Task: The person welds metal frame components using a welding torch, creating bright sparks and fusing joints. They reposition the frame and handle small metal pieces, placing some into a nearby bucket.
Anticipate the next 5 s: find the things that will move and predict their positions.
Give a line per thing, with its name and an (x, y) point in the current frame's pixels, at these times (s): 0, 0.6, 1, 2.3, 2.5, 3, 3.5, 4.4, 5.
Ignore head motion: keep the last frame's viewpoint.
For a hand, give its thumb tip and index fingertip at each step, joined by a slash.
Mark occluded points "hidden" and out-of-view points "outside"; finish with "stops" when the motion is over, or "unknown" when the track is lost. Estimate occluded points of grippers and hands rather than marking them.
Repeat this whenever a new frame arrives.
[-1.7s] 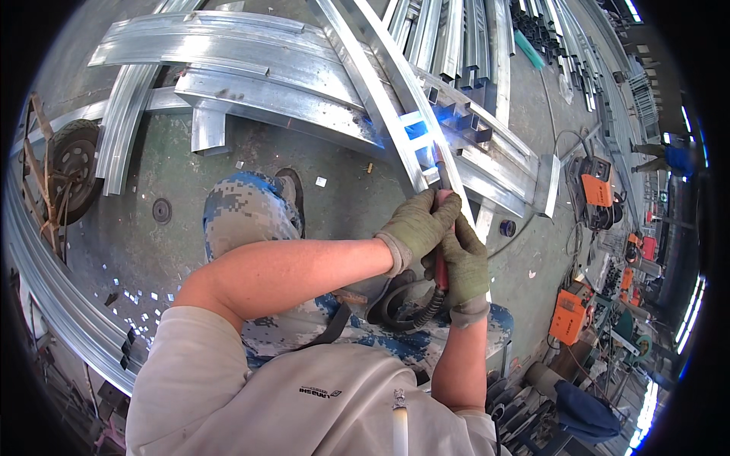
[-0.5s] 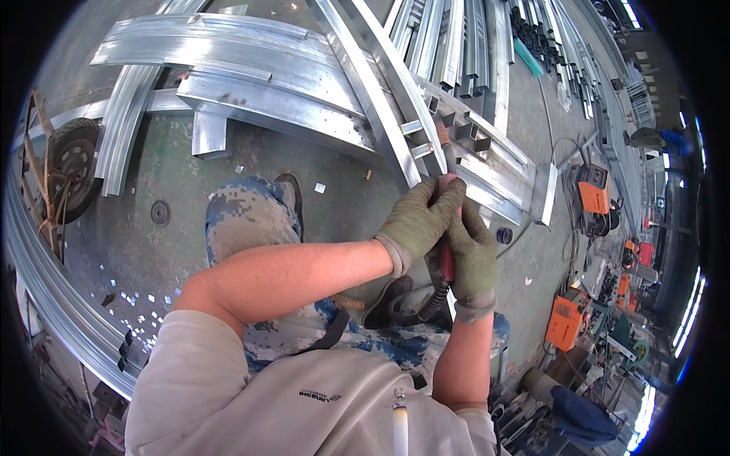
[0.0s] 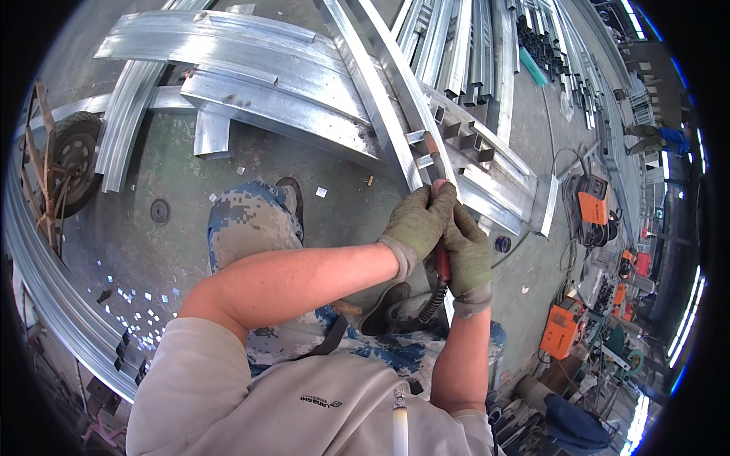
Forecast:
red-handled welding torch: (441, 203) (442, 201) (442, 204) (443, 206) (442, 206) (442, 206) (444, 207) (442, 207) (492, 257)
left hand: (452, 186)/(446, 201) (449, 183)/(445, 202) (452, 186)/(447, 203) (454, 189)/(447, 205) (453, 188)/(448, 204) (453, 189)/(448, 203) (455, 189)/(451, 204) (452, 193)/(448, 206) (463, 258)/(458, 243)
right hand: (444, 213)/(445, 196) (443, 210)/(443, 194) (445, 212)/(443, 195) (445, 215)/(445, 197) (445, 214)/(445, 197) (446, 213)/(445, 197) (445, 217)/(446, 198) (444, 220)/(445, 200) (480, 270)/(484, 248)

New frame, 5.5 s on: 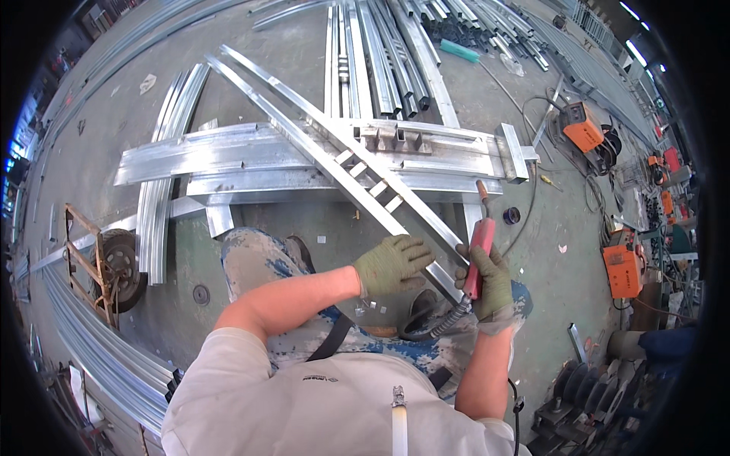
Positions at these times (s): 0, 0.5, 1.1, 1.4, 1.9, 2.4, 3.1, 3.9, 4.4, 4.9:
red-handled welding torch: (482, 237) (492, 255) (545, 259) (589, 261) (667, 288) (537, 289) (500, 227) stops
ladder-like welded metal frame: (343, 156) (343, 155) (331, 161) (332, 159) (332, 159) (325, 160) (332, 159) (344, 165) (365, 176) (357, 170)
left hand: (418, 281)/(430, 255) (419, 282)/(435, 255) (407, 287)/(420, 269) (408, 283)/(419, 267) (407, 285)/(419, 267) (404, 286)/(418, 266) (404, 287)/(416, 270) (409, 297)/(426, 273) (444, 269)/(426, 264) (440, 273)/(424, 268)
right hand: (477, 247)/(476, 237) (492, 262)/(489, 252) (549, 262)/(546, 256) (590, 263)/(588, 256) (663, 275)/(670, 272) (548, 284)/(544, 288) (450, 272)/(455, 254) (435, 297)/(429, 293) (413, 306)/(396, 309) (411, 312)/(399, 310)

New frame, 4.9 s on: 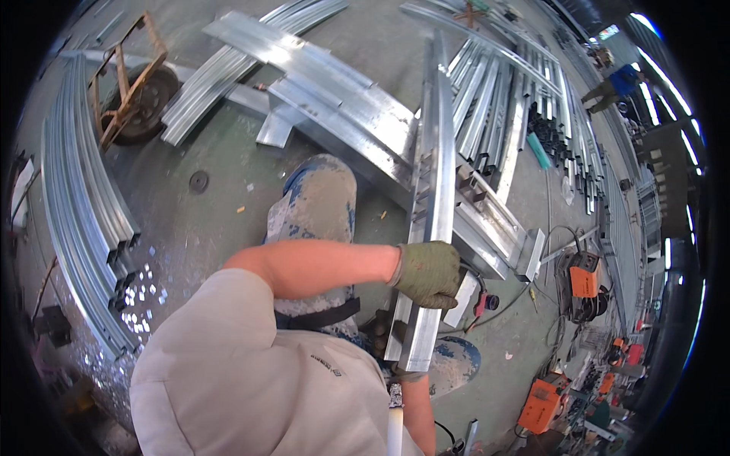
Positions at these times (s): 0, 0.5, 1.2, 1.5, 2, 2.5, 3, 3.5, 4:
ladder-like welded metal frame: (431, 182) (432, 180) (420, 138) (425, 127) (453, 106) (466, 88) (480, 80) (468, 82) (476, 100)
left hand: (448, 304)/(436, 292) (420, 288)/(428, 271) (354, 232)/(346, 188) (359, 197)/(354, 161) (414, 151)/(407, 145) (440, 115)/(438, 122) (458, 126)/(443, 118) (445, 108)/(435, 99) (453, 108)/(443, 98)
right hand: (397, 321)/(382, 314) (367, 313)/(353, 300) (325, 230)/(319, 233) (332, 195)/(320, 196) (389, 174)/(394, 173) (444, 142)/(452, 143) (465, 128)/(479, 133) (459, 128)/(471, 133) (477, 150)/(474, 150)

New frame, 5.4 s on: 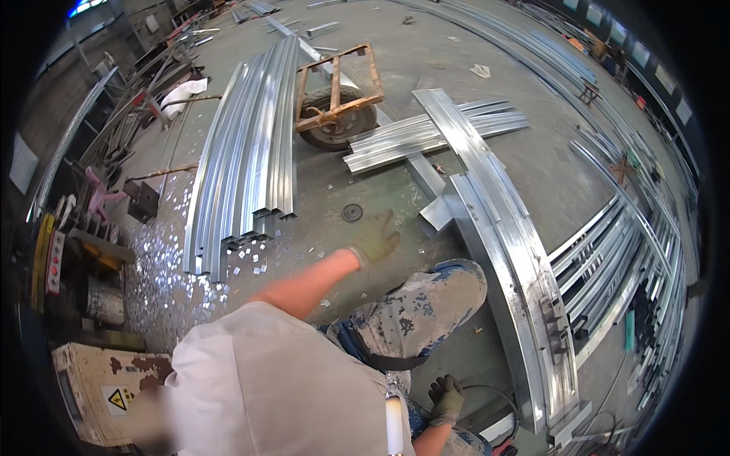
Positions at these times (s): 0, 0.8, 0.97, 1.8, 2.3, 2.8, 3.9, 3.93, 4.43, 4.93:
long galvanized metal tube: (287, 137) (255, 131) (284, 119) (341, 165) (371, 219) (443, 280) (548, 267) (547, 267) (539, 266) (542, 285)
left hand: (393, 234)/(383, 210) (273, 186)/(266, 163) (287, 186)/(277, 157) (374, 229)/(382, 230) (337, 145)/(354, 152) (403, 170)/(419, 176) (535, 218)/(531, 227) (538, 221)/(531, 230) (531, 222)/(523, 233) (537, 252)/(525, 244)
right hand: (448, 376)/(448, 374) (438, 363)/(438, 360) (442, 365)/(440, 362) (386, 288)/(422, 258) (430, 341)/(446, 313) (484, 418)/(500, 405) (567, 399)/(582, 386) (568, 396)/(583, 384) (564, 377)/(576, 366) (558, 390)/(570, 381)

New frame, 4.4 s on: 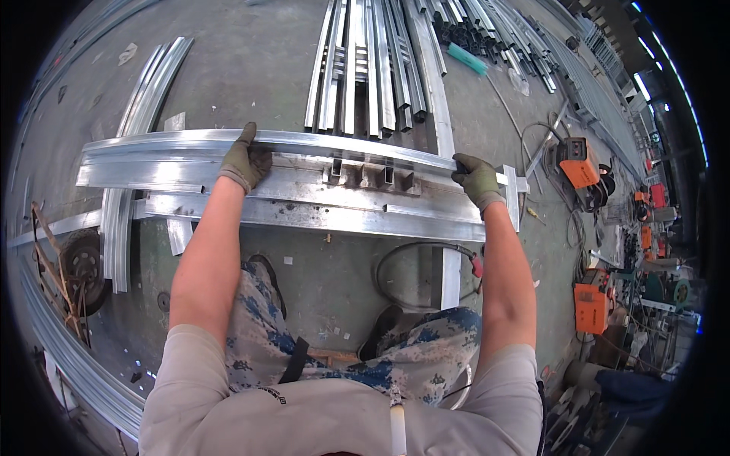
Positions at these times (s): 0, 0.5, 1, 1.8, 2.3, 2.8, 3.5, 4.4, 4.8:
long galvanized metal tube: (302, 142) (323, 150) (302, 141) (287, 129) stops
long galvanized metal tube: (125, 199) (125, 199) (125, 199) (125, 199) (125, 199) (131, 196) (148, 196) (166, 262) (163, 228)
left hand: (249, 123)/(255, 139) (281, 140)/(266, 146) (290, 153)/(281, 133) (230, 133)/(214, 117) (153, 260)/(155, 268) (133, 276)/(139, 278) (182, 274)/(161, 267) (250, 380)/(235, 381) (216, 296)/(196, 297)
right hand: (453, 178)/(453, 158) (463, 188)/(464, 170) (440, 223)/(446, 206) (370, 313)/(371, 302) (400, 315)/(403, 309) (393, 314)/(397, 309) (377, 321)/(381, 313) (379, 313)/(380, 306) (378, 321)/(381, 314)

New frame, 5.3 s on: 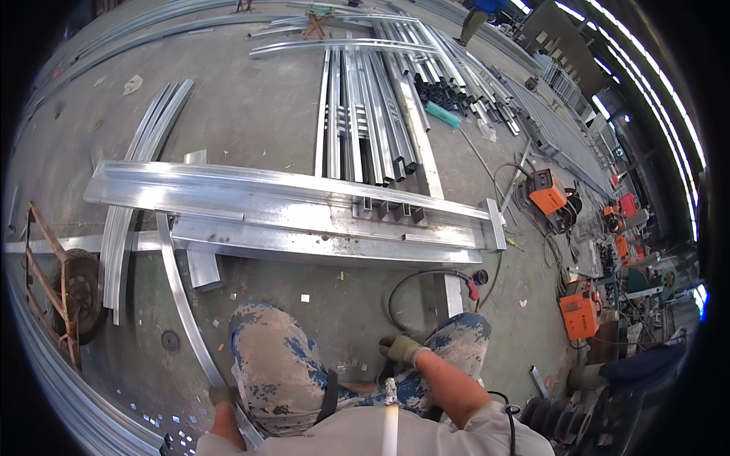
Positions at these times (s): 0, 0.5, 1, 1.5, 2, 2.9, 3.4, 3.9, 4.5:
long galvanized metal tube: (189, 325) (185, 342) (195, 353) (187, 381) (173, 370) (534, 260) (503, 266) (443, 244) (404, 230)
left hand: (232, 385)/(220, 377) (245, 411)/(229, 404) (242, 408)/(224, 397) (237, 422)/(224, 412) (228, 426)/(217, 415) (360, 365)/(332, 337) (392, 316)/(371, 288) (330, 261)/(328, 227) (239, 229)/(245, 198)
right hand: (379, 349)/(379, 342) (366, 344)/(365, 334) (369, 335)/(365, 324) (369, 336)/(365, 325) (371, 321)/(365, 308) (449, 257)/(411, 247) (458, 242)/(448, 234) (451, 221)/(430, 213) (384, 220)/(357, 223)

